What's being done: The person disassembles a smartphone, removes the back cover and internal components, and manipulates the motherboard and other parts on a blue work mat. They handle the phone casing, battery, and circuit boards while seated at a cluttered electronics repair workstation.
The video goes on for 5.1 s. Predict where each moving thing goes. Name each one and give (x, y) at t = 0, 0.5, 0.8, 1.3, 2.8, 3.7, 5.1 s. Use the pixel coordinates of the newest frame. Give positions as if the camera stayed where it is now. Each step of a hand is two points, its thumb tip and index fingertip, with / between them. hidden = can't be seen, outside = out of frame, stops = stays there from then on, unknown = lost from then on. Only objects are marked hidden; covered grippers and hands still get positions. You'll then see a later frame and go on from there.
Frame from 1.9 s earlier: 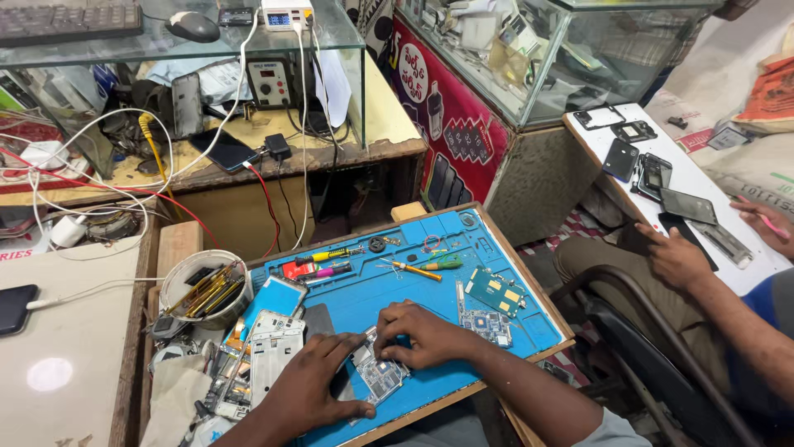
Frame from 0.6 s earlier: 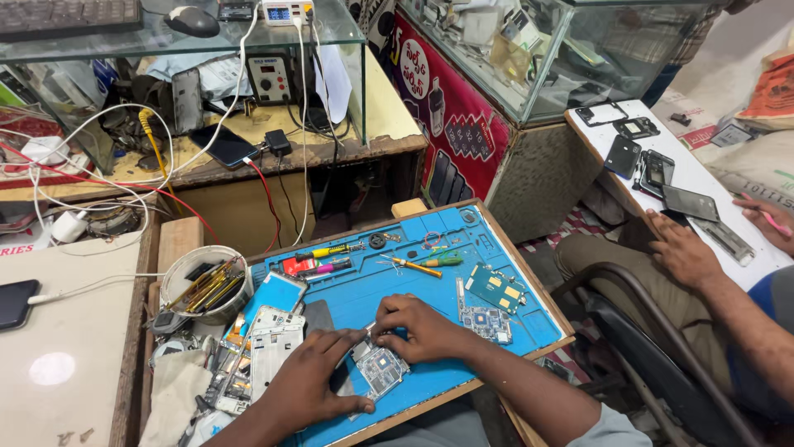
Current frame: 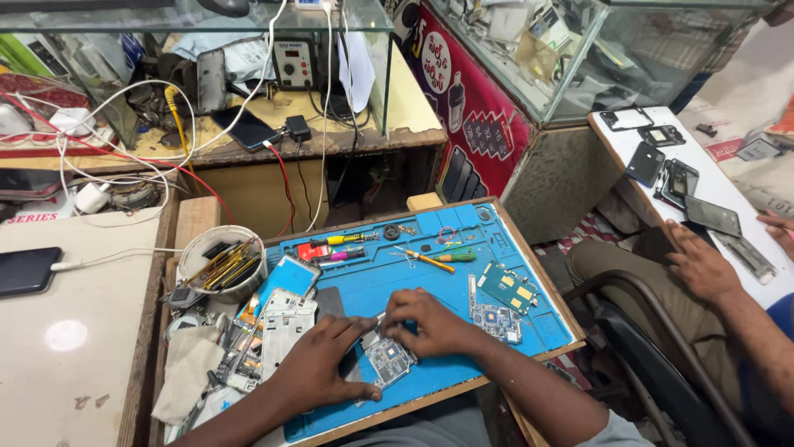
blue phone motherboard with silver shields: (387, 355) (390, 343) (386, 337) (388, 335) (390, 341) (386, 331) (384, 332)
left hand: (378, 402)/(370, 323) (377, 395)/(371, 308) (380, 387)/(369, 291) (378, 389)/(368, 294) (377, 392)/(369, 313) (377, 380)/(372, 328) (376, 381)/(373, 329)
right hand: (390, 339)/(386, 333) (396, 318)/(392, 312) (401, 326)/(386, 322) (404, 313)/(389, 307) (406, 306)/(398, 299) (414, 312)/(408, 306) (417, 321)/(409, 316)

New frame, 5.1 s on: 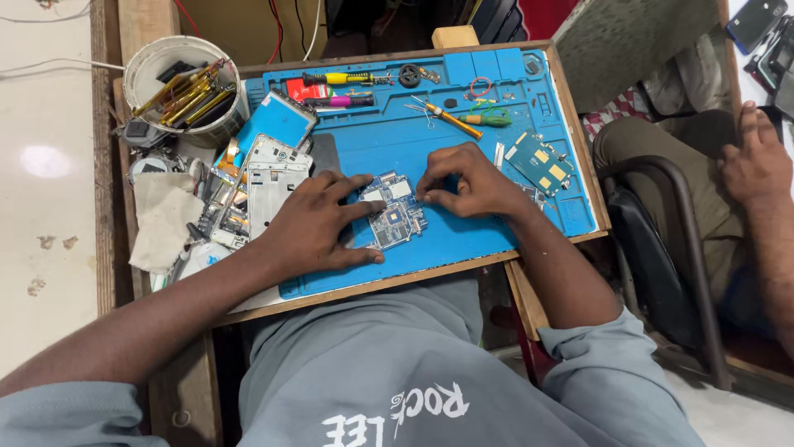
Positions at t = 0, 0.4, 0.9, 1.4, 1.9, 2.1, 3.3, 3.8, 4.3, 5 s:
left hand: (378, 263)/(379, 206) (377, 262)/(378, 206) (378, 262)/(378, 206) (376, 263)/(375, 203) (376, 266)/(375, 172) (376, 265)/(375, 172) (377, 271)/(374, 191) stops
right hand: (431, 204)/(423, 197) (420, 208)/(413, 201) (413, 204)/(403, 198) (414, 208)/(404, 202) (405, 216)/(389, 209) (408, 224)/(388, 219) (402, 239)/(390, 233) (397, 241)/(388, 240) (402, 238)/(390, 237) (393, 237)/(381, 232)

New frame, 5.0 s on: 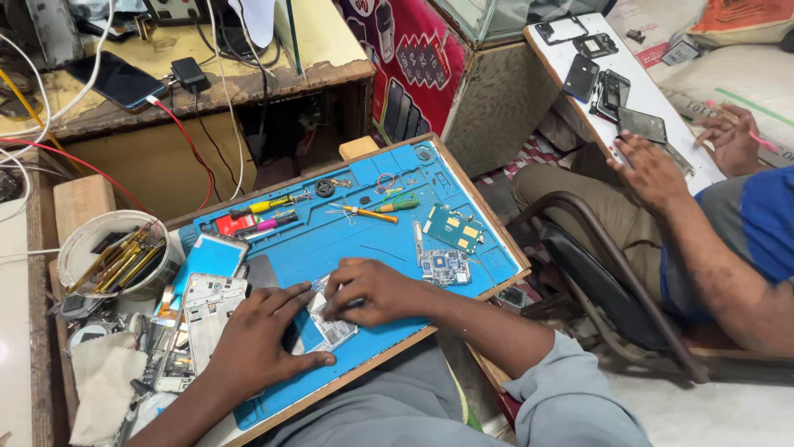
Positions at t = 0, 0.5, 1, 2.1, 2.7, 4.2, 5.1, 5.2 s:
right hand: (342, 327)/(329, 326) (341, 336)/(329, 335) (346, 285)/(329, 278) (344, 302)/(327, 302) (343, 319)/(328, 318) (355, 319)/(344, 318) (338, 302)/(329, 298) (337, 303)/(328, 299)

